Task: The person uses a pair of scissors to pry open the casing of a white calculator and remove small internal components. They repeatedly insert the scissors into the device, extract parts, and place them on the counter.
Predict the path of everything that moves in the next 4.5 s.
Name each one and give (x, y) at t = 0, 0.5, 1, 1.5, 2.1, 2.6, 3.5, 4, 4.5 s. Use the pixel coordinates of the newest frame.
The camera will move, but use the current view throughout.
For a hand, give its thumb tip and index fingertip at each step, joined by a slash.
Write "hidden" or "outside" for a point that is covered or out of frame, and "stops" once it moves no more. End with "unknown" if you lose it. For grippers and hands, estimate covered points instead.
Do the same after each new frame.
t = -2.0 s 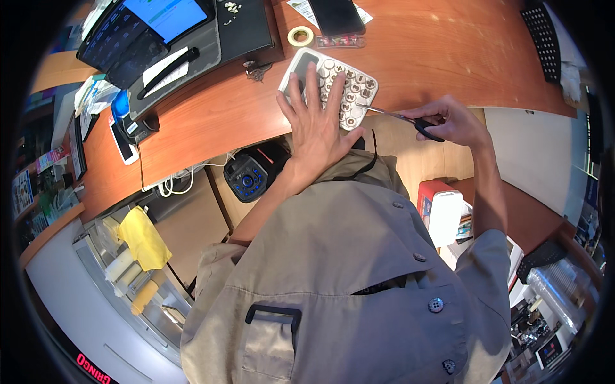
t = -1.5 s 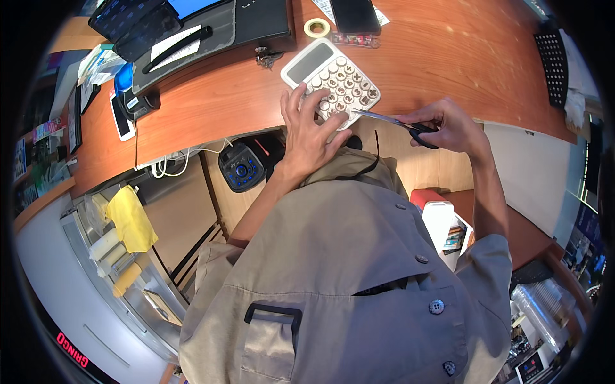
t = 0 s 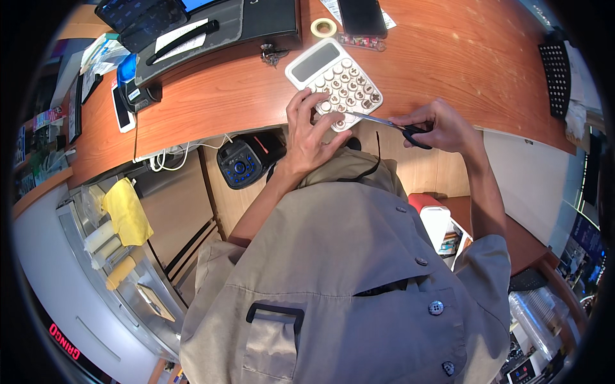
white calculator with round keys: (333, 84) (334, 83) (338, 84) (339, 85) (339, 84) (339, 84) (342, 98) stops
black-handled scissors: (395, 126) (398, 122) (414, 136) (388, 155) (381, 156) (386, 154) (383, 154) (381, 155) (387, 149)
left hand: (346, 134)/(340, 119) (346, 133)/(339, 120) (323, 126)/(325, 80) (327, 127)/(327, 81) (331, 128)/(327, 82) (331, 127)/(326, 80) (348, 133)/(309, 69) stops
right hand: (411, 137)/(390, 120) (412, 134)/(392, 116) (413, 153)/(401, 125) (390, 173)/(377, 148) (380, 168)/(370, 148) (388, 172)/(378, 147) (376, 172)/(377, 146) (371, 170)/(377, 145) (375, 166)/(383, 144)

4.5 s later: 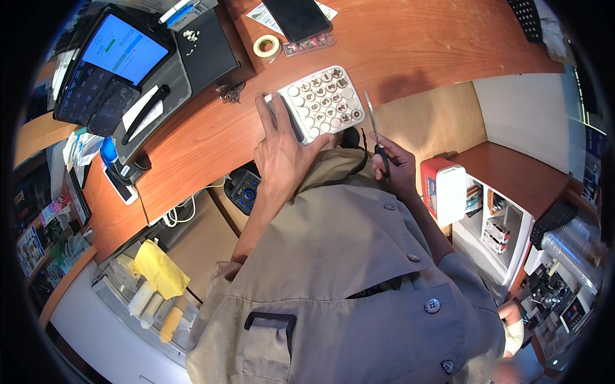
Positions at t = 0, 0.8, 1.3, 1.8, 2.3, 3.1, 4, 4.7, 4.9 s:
black-handled scissors: (377, 137) (402, 128) (400, 114) (400, 111) (402, 119) (402, 127) (368, 119) (358, 126) (364, 123)
left hand: (330, 139)/(272, 95) (326, 116)/(347, 107) (319, 120)/(347, 105) (321, 122)/(345, 106) (319, 121)/(343, 103) (346, 123)/(344, 123) (309, 109)/(312, 108) (301, 111)/(303, 111) (293, 118)/(299, 118)
right hand: (370, 159)/(371, 133) (410, 142)/(395, 123) (412, 117)/(389, 108) (407, 121)/(385, 106) (414, 120)/(390, 114) (425, 132)/(399, 120) (402, 131)/(367, 109) (390, 140)/(356, 118) (398, 138)/(363, 113)

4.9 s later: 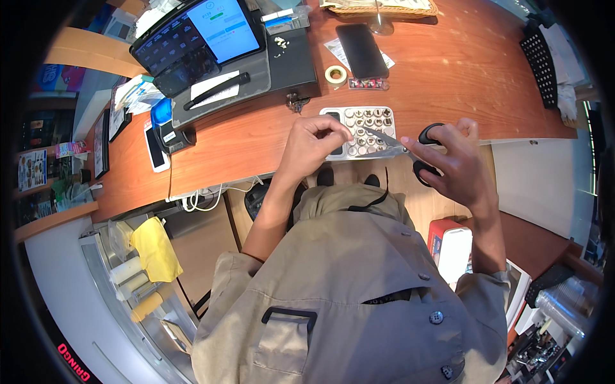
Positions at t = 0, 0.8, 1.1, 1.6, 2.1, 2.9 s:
black-handled scissors: (406, 149) (439, 109) stops
left hand: (346, 136)/(350, 138) (289, 69)/(289, 74) (279, 50)/(281, 49) (288, 39)/(276, 41) (280, 56)/(274, 48) (274, 30)/(274, 31)
right hand: (425, 172)/(405, 142) (446, 127)/(446, 107) (446, 122)/(444, 109) (400, 150)/(406, 149) (276, 110)/(276, 106) (264, 114)/(258, 99)

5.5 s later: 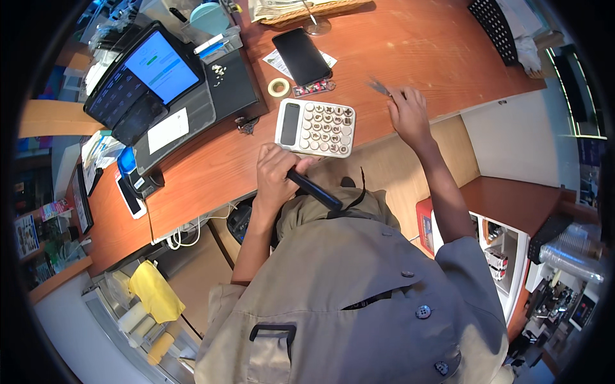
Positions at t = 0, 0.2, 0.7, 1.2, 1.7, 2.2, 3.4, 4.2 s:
black-handled scissors: (389, 93) (389, 94) (368, 127) (366, 128) (368, 136) (358, 143) (351, 135) (351, 135)
long black stick-shaped tool: (314, 189) (332, 186) (343, 169) (351, 165) (347, 157) (351, 148) (346, 144) (342, 151)
left hand: (315, 157)/(306, 158) (325, 155)/(323, 151) (328, 145)/(340, 133) (328, 147)/(342, 131) (329, 138)/(339, 128) stops
right hand: (390, 99)/(389, 82) (389, 100)/(387, 86) (373, 129)/(366, 121) (370, 132)/(359, 125) (372, 140)/(362, 132) (359, 149)/(352, 137) (360, 144)/(352, 134) (362, 144)/(353, 130)

